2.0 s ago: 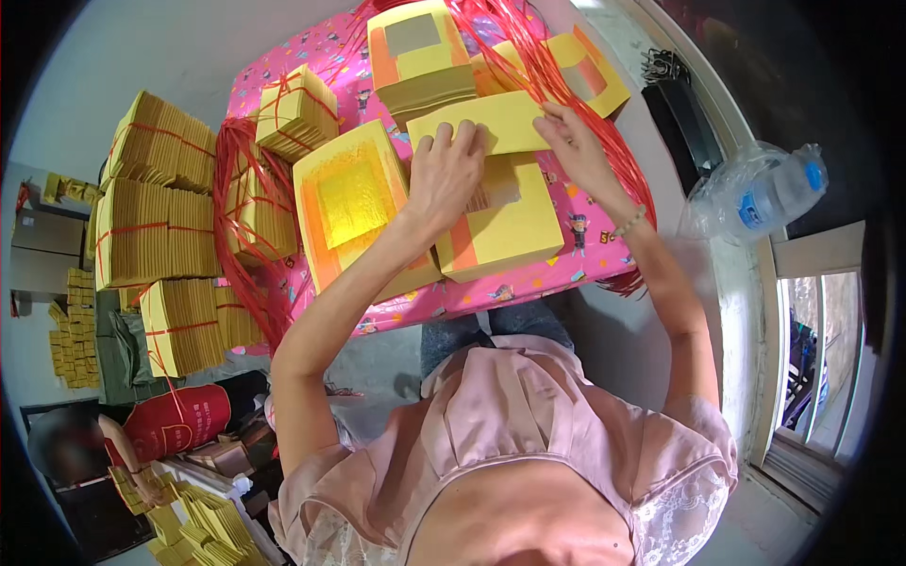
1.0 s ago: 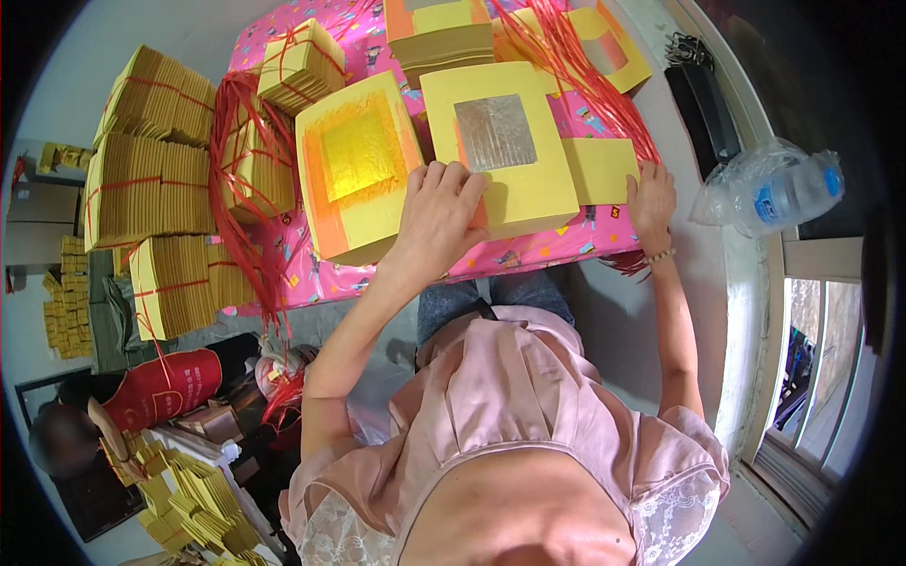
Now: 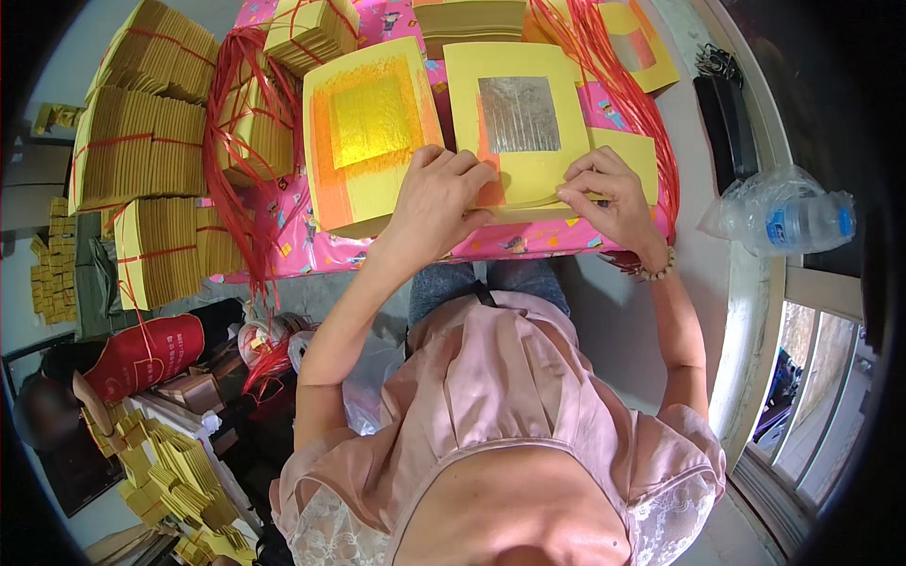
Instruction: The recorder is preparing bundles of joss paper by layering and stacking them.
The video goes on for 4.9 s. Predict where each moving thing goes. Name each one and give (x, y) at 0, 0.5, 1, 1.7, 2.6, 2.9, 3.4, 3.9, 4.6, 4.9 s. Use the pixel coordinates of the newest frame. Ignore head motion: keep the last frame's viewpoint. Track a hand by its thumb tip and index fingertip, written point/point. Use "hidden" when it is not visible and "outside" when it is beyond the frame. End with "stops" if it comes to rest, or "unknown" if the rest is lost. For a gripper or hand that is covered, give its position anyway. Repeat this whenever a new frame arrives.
yellow joss paper sheets with silver foil: (518, 120) (518, 120) (519, 120) (518, 120) (517, 119) (518, 115) (521, 82) (517, 74) stops
left hand: (485, 218)/(491, 181) (487, 218)/(492, 180) (488, 217)/(494, 180) (492, 216)/(495, 179) (499, 199)/(491, 182) (480, 187)/(484, 178) (504, 156)/(520, 96) (530, 153)/(527, 84) (531, 150)/(524, 87) (534, 152)/(525, 92)
right hand: (565, 198)/(565, 191) (565, 193)/(569, 191) (567, 192)/(569, 191) (566, 192)/(571, 190) (567, 193)/(572, 189) (562, 195)/(566, 178) (562, 78)/(563, 78) (527, 41)/(531, 40) (507, 50)/(504, 45) (515, 49)/(511, 39)

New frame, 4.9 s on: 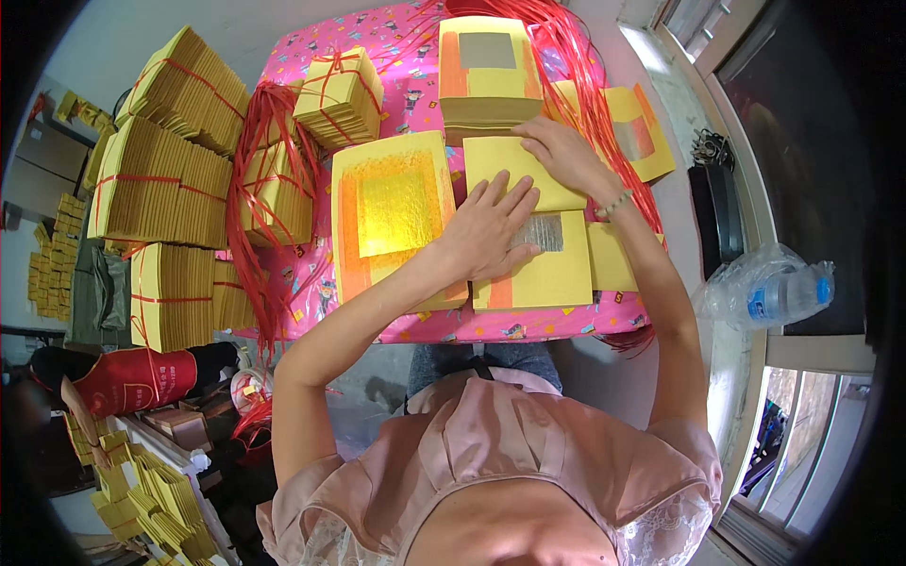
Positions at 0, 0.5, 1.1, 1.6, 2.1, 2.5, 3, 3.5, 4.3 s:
yellow joss paper sheets with silver foil: (525, 173) (526, 173) (529, 178) (529, 179) (531, 181) (536, 175) (643, 242) (626, 258) (618, 259)
left hand: (537, 248)/(533, 190) (535, 256)/(530, 192) (527, 265)/(504, 206) (518, 258)/(500, 205) (508, 238)/(493, 217) (505, 197)/(512, 181) (599, 262)/(628, 241) (601, 341)/(600, 289) (593, 340)/(604, 291)
right hand: (526, 145)/(524, 133) (542, 252)/(544, 197) (536, 256)/(535, 202) (534, 257)/(527, 208) (543, 221)/(540, 189) (547, 199)/(545, 180) (654, 220)/(637, 206) (649, 260)/(645, 245) (633, 259)/(640, 245)

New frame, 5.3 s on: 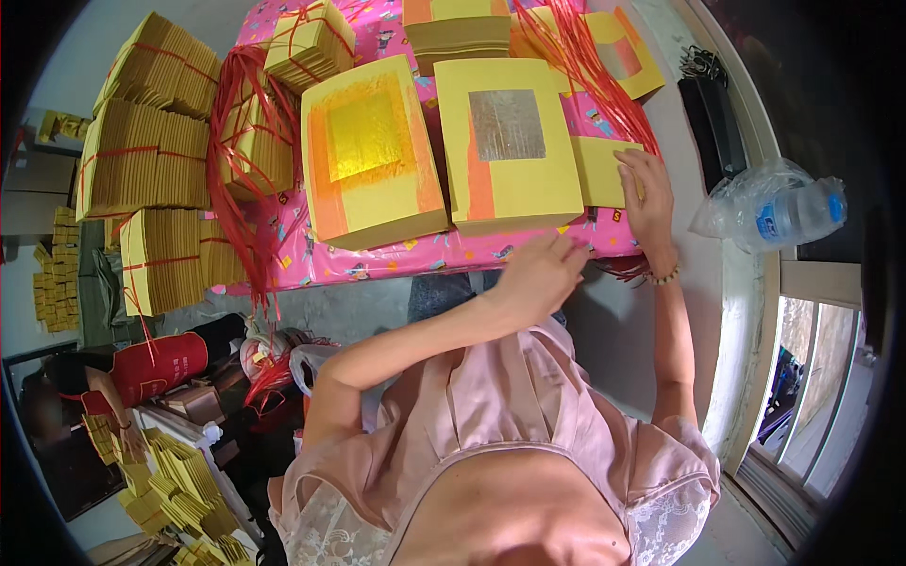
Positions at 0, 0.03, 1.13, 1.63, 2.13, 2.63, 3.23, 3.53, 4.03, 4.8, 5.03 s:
yellow joss paper sheets with silver foil: (507, 133) (507, 133) (500, 132) (500, 132) (501, 132) (500, 133) (502, 131) (501, 125) (499, 85) stops
left hand: (572, 281)/(584, 246) (563, 282)/(577, 251) (470, 228)/(475, 192) (478, 220)/(471, 197) (478, 219)/(474, 192) (478, 222)/(474, 192) (477, 210)/(473, 192) (470, 198)/(464, 193) (501, 162)/(501, 104) (515, 165)/(511, 97) (515, 166)/(511, 99)
right hand: (627, 171)/(623, 156) (622, 168)/(617, 152) (538, 205)/(537, 200) (536, 201)/(537, 198) (536, 198)/(537, 196) (536, 198)/(537, 196) (536, 208)/(536, 194) (537, 202)/(536, 187) (518, 63)/(520, 62) (495, 61)/(494, 60) (495, 62)/(493, 61)

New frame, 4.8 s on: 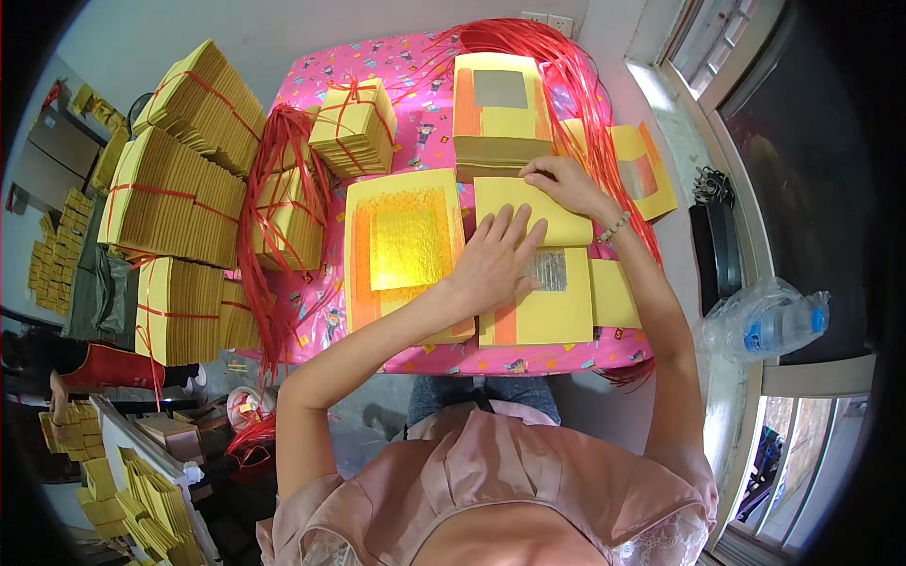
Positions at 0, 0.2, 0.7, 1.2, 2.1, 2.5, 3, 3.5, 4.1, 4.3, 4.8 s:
yellow joss paper sheets with silver foil: (534, 209) (534, 209) (534, 213) (530, 209) (530, 214) (530, 214) (528, 208) (556, 207) (621, 273) (609, 281) (608, 288)
left hand: (534, 286)/(540, 222) (534, 287)/(540, 224) (540, 290)/(538, 229) (538, 300)/(535, 230) (534, 306)/(511, 244) (532, 296)/(507, 246) (523, 250)/(512, 225) (538, 229)/(546, 223) (594, 389)/(620, 358) (593, 381)/(607, 332) (583, 376)/(604, 333)
right hand: (527, 179)/(526, 176) (527, 179)/(525, 177) (538, 179)/(535, 167) (546, 292)/(545, 241) (545, 293)/(539, 248) (546, 286)/(538, 246) (547, 247)/(548, 226) (614, 210)/(611, 199) (658, 289)/(654, 274) (646, 293)/(645, 282) (629, 292)/(645, 281)

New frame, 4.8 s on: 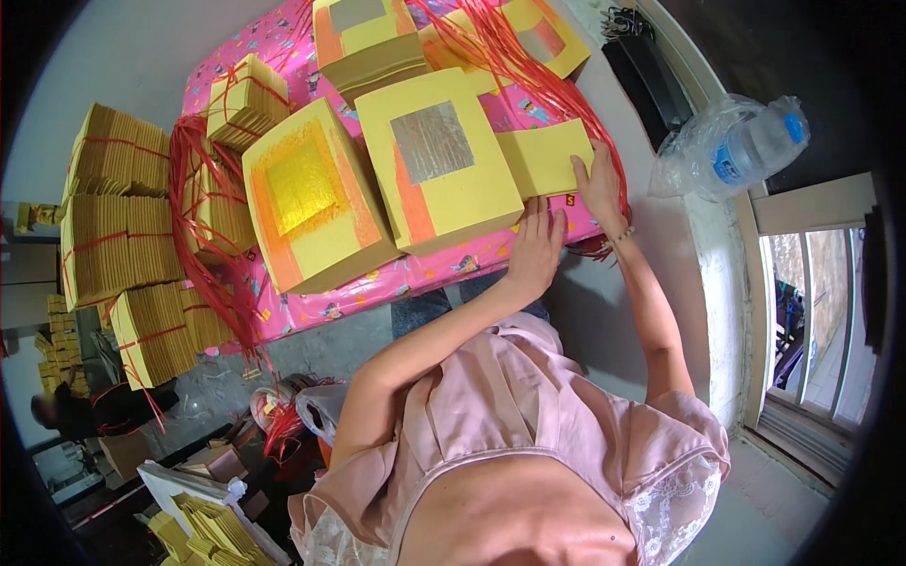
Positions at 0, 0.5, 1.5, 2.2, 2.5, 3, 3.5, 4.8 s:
yellow joss paper sheets with silver foil: (433, 149) (433, 149) (421, 154) (422, 153) (421, 149) (419, 142) (421, 104) (422, 104)
left hand: (554, 259)/(558, 206) (552, 238)/(548, 191) (431, 247)/(426, 214) (416, 241)/(415, 218) (418, 242)/(415, 214) (419, 205)/(413, 197) (451, 176)/(442, 112) (465, 175)/(438, 113)
right hand: (574, 158)/(589, 142) (574, 158)/(591, 138) (494, 220)/(492, 200) (493, 201)/(494, 195) (491, 198)/(494, 192) (491, 190)/(491, 178) (442, 74)/(447, 71) (421, 81)/(420, 72)

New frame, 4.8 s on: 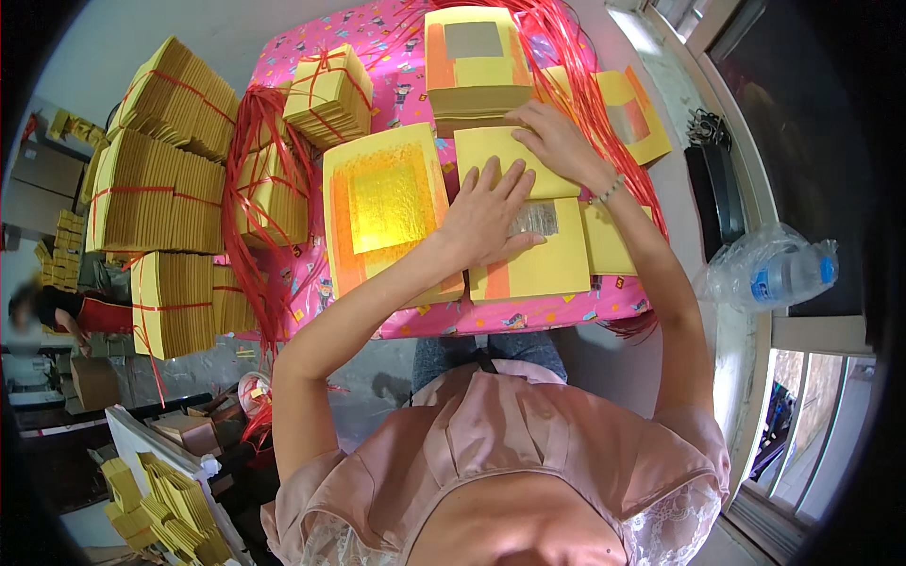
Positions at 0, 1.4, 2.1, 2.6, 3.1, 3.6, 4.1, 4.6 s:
yellow joss paper sheets with silver foil: (517, 161) (513, 167) (512, 163) (515, 153) (615, 194) (605, 228) (611, 236) (611, 239)
left hand: (538, 240)/(527, 173) (532, 266)/(497, 211) (514, 216)/(496, 195) (503, 176)/(511, 149) (611, 277)/(641, 249) (579, 324)/(602, 281) (591, 316)/(611, 279) (588, 309)/(603, 272)
right hand: (516, 135)/(516, 124) (532, 246)/(522, 195) (543, 208)/(536, 179) (559, 175)/(563, 155) (653, 216)/(644, 201) (636, 242)/(641, 224) (640, 247)/(649, 229) (641, 249)/(652, 228)

